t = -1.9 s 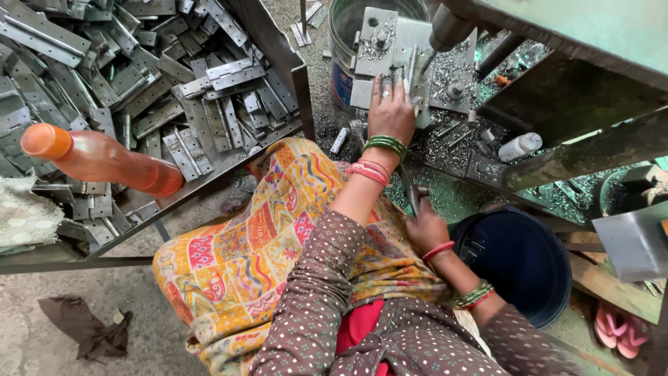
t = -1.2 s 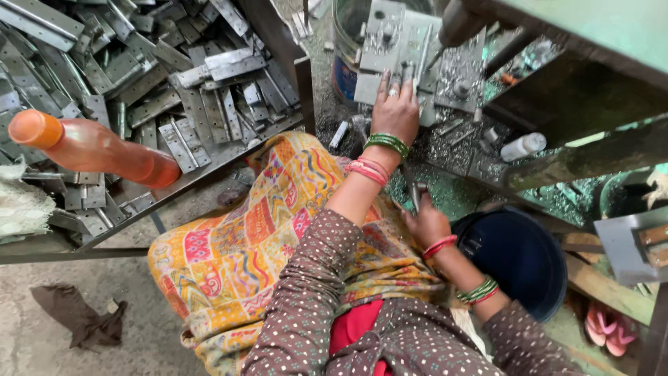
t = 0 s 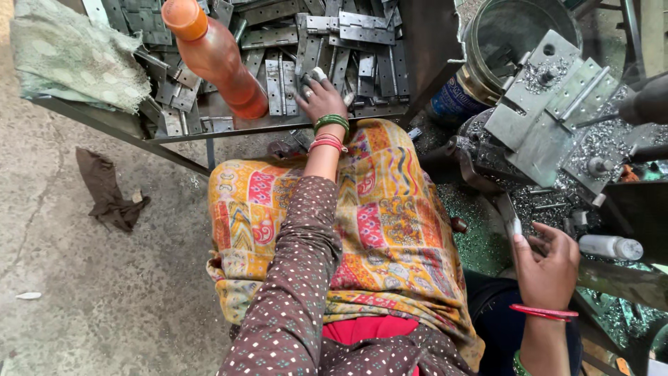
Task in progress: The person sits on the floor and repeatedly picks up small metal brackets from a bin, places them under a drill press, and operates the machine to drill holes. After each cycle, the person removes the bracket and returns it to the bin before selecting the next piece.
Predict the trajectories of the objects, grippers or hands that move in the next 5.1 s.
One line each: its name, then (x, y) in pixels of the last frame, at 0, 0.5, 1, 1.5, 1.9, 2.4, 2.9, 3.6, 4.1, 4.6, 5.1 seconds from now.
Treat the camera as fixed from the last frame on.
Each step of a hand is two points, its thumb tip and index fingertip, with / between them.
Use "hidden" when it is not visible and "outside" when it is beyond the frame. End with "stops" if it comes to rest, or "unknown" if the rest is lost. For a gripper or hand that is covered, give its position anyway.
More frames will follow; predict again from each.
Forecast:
steel hinge: (306, 81) (337, 70) (509, 86) (576, 162) (571, 161) (584, 138) (583, 142) (590, 124) (587, 115) (585, 116) (598, 103)
metal drill press lever: (511, 221) (521, 226) (524, 230) (526, 238) (524, 236) (525, 232) (502, 225) (514, 217) (508, 217) (498, 226) (497, 225)
left hand: (327, 88)/(315, 75) (333, 90)/(328, 88) (471, 112)/(463, 94) (525, 185)/(532, 154) (539, 181)/(543, 152) (546, 148)/(552, 126) (551, 154)/(558, 126) (552, 146)/(557, 122) (561, 137)/(557, 115) stops
right hand: (519, 236)/(537, 225) (518, 235)/(535, 225) (514, 231)/(527, 225) (517, 231)/(531, 224) (520, 233)/(533, 221) (514, 232)/(528, 224) (482, 236)/(512, 235) (489, 234)/(515, 238) (485, 233)/(514, 237) (479, 237)/(509, 235) (478, 238)/(503, 238)

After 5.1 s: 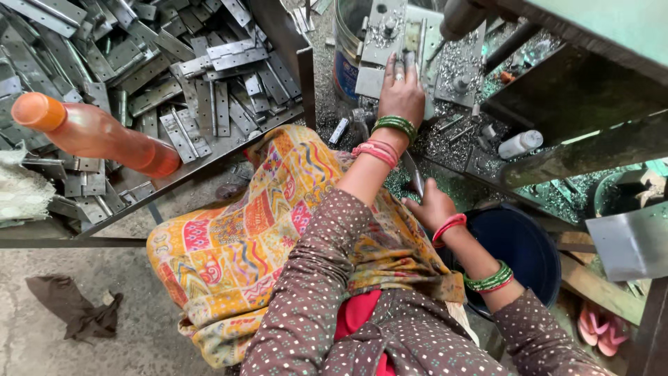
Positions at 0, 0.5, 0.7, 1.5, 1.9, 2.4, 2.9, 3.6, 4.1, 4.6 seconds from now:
steel hinge: (421, 47) (425, 40) (425, 37) (417, 101) (430, 99) (402, 81) (416, 77) (415, 66) (418, 53) (427, 35)
metal drill press lever: (415, 178) (412, 182) (423, 167) (430, 178) (428, 183) (429, 178) (411, 191) stops
left hand: (416, 86)/(411, 68) (415, 85)/(415, 65) (410, 75)/(417, 65) (413, 133)/(414, 114) (448, 106)/(444, 102) (402, 101)/(390, 83) (412, 101)/(410, 83) (410, 104)/(405, 87) (413, 93)/(411, 80) (418, 75)/(414, 70)
right hand: (405, 196)/(426, 187) (400, 206)/(420, 192) (409, 189)/(434, 181) (438, 165)/(456, 147) (444, 167)/(468, 150) (440, 166)/(457, 150) (403, 205)/(420, 188) (398, 211)/(414, 202) (399, 210)/(416, 200) (404, 207)/(423, 202)

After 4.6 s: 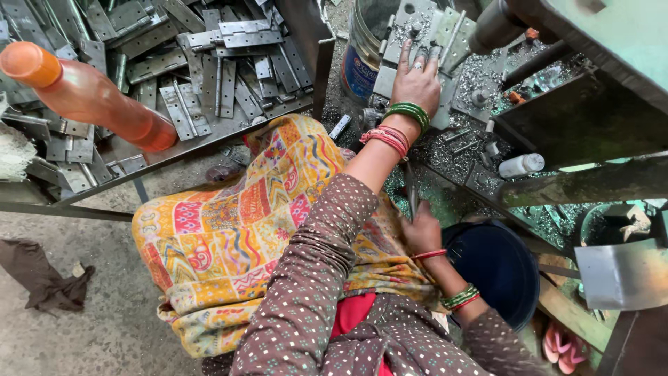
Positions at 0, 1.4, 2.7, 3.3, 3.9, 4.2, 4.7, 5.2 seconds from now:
steel hinge: (218, 87) (329, 87) (436, 92) (434, 77) (446, 51) (446, 47) (434, 124) (397, 104)
metal drill press lever: (412, 196) (423, 172) (422, 187) (420, 185) (424, 178) (408, 203) (437, 188) (432, 193)
left hand: (435, 78)/(431, 73) (302, 110)/(296, 91) (425, 110)/(424, 95) (424, 108)/(425, 88) (428, 89)/(428, 77) (429, 79)/(429, 65) (423, 148)/(425, 131) (446, 105)/(447, 92)
right hand: (401, 209)/(421, 206) (427, 179)/(436, 168) (408, 200)/(433, 188) (407, 201)/(432, 194) (412, 198)/(436, 195) (398, 212)/(415, 206) (445, 177)/(459, 165) (452, 177)/(464, 167)

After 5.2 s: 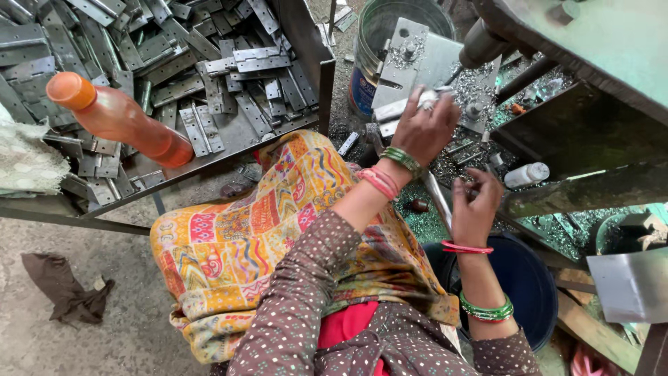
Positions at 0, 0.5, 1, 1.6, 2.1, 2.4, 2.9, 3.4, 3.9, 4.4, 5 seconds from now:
steel hinge: (402, 113) (434, 117) (436, 97) (433, 98) (439, 107) (443, 95) (437, 87) (438, 88) (448, 66) (449, 64) (447, 55)
metal drill press lever: (438, 198) (441, 196) (424, 198) (418, 202) (417, 211) (433, 192) (428, 191) (420, 202) (420, 200) (419, 214) (431, 196)
left hand: (449, 113)/(450, 101) (432, 135)/(424, 111) (427, 119)/(426, 105) (429, 120)/(428, 102) (429, 123)/(428, 109) (430, 119)/(432, 101) (431, 110)/(426, 98) (428, 120)/(424, 108) (437, 113)/(430, 102) (441, 99)/(435, 95) (268, 63)/(262, 51)
right hand: (457, 183)/(470, 172) (447, 186)/(458, 176) (413, 209)/(432, 195) (409, 221)/(429, 209) (405, 221)/(422, 206) (416, 214)/(441, 207) (414, 211)/(441, 200) (404, 221)/(429, 212) (404, 220)/(424, 213) (408, 228)/(426, 216) (416, 212)/(438, 197)

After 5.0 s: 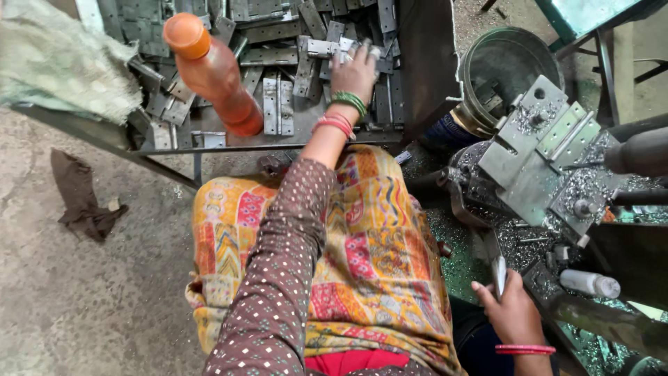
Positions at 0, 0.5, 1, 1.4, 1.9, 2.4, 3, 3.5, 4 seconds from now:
steel hinge: (363, 54) (368, 70) (376, 112) (596, 205) (587, 204) (598, 182) (605, 172) (619, 150) (601, 160)
metal drill press lever: (498, 272) (502, 273) (495, 262) (504, 264) (479, 271) (501, 260) (496, 263) (500, 255) (504, 259)
left hand: (375, 65)/(373, 50) (355, 79)/(358, 77) (346, 112)/(344, 96) (536, 199)/(543, 167) (533, 202)/(536, 185) (546, 188)/(549, 168) (551, 183)/(553, 167) (557, 167)/(552, 156) (543, 184)/(537, 168)
right hand: (475, 282)/(503, 274) (478, 284)/(506, 280) (471, 284)/(506, 278) (478, 281)/(513, 277) (464, 281)/(488, 273) (477, 271)/(508, 272) (470, 275)/(501, 273) (474, 269)/(505, 272) (496, 269)/(520, 266)

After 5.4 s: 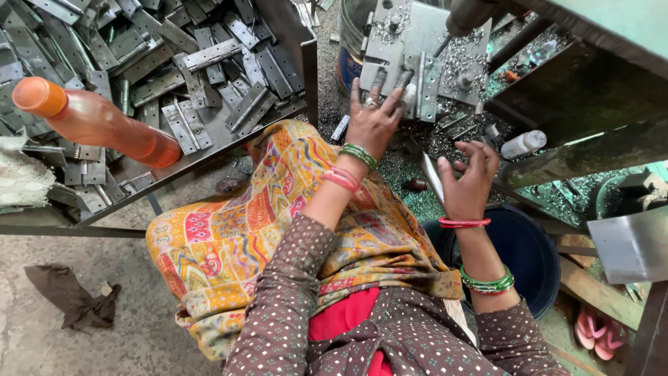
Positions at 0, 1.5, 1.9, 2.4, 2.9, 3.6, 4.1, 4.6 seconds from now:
steel hinge: (420, 86) (412, 79) (417, 79) (416, 58) (422, 43) stops
steel hinge: (250, 110) (250, 110) (250, 110) (250, 110) (250, 110) (250, 110) (251, 110) (263, 77)
metal drill press lever: (431, 175) (410, 174) (413, 180) (410, 182) (408, 187) (412, 195) (419, 185) (422, 181)
left hand: (398, 116)/(407, 104) (407, 110)/(404, 91) (410, 102)/(407, 91) (409, 93)/(405, 82) (409, 93)/(407, 79) (391, 99)/(392, 89) (254, 125)/(238, 107) (259, 98)/(230, 75)
right hand: (444, 161)/(459, 147) (416, 184)/(428, 170) (403, 199)/(427, 181) (398, 202)/(421, 190) (393, 206)/(411, 193) (397, 210)/(416, 204) (403, 199)/(426, 198) (404, 199)/(432, 190)

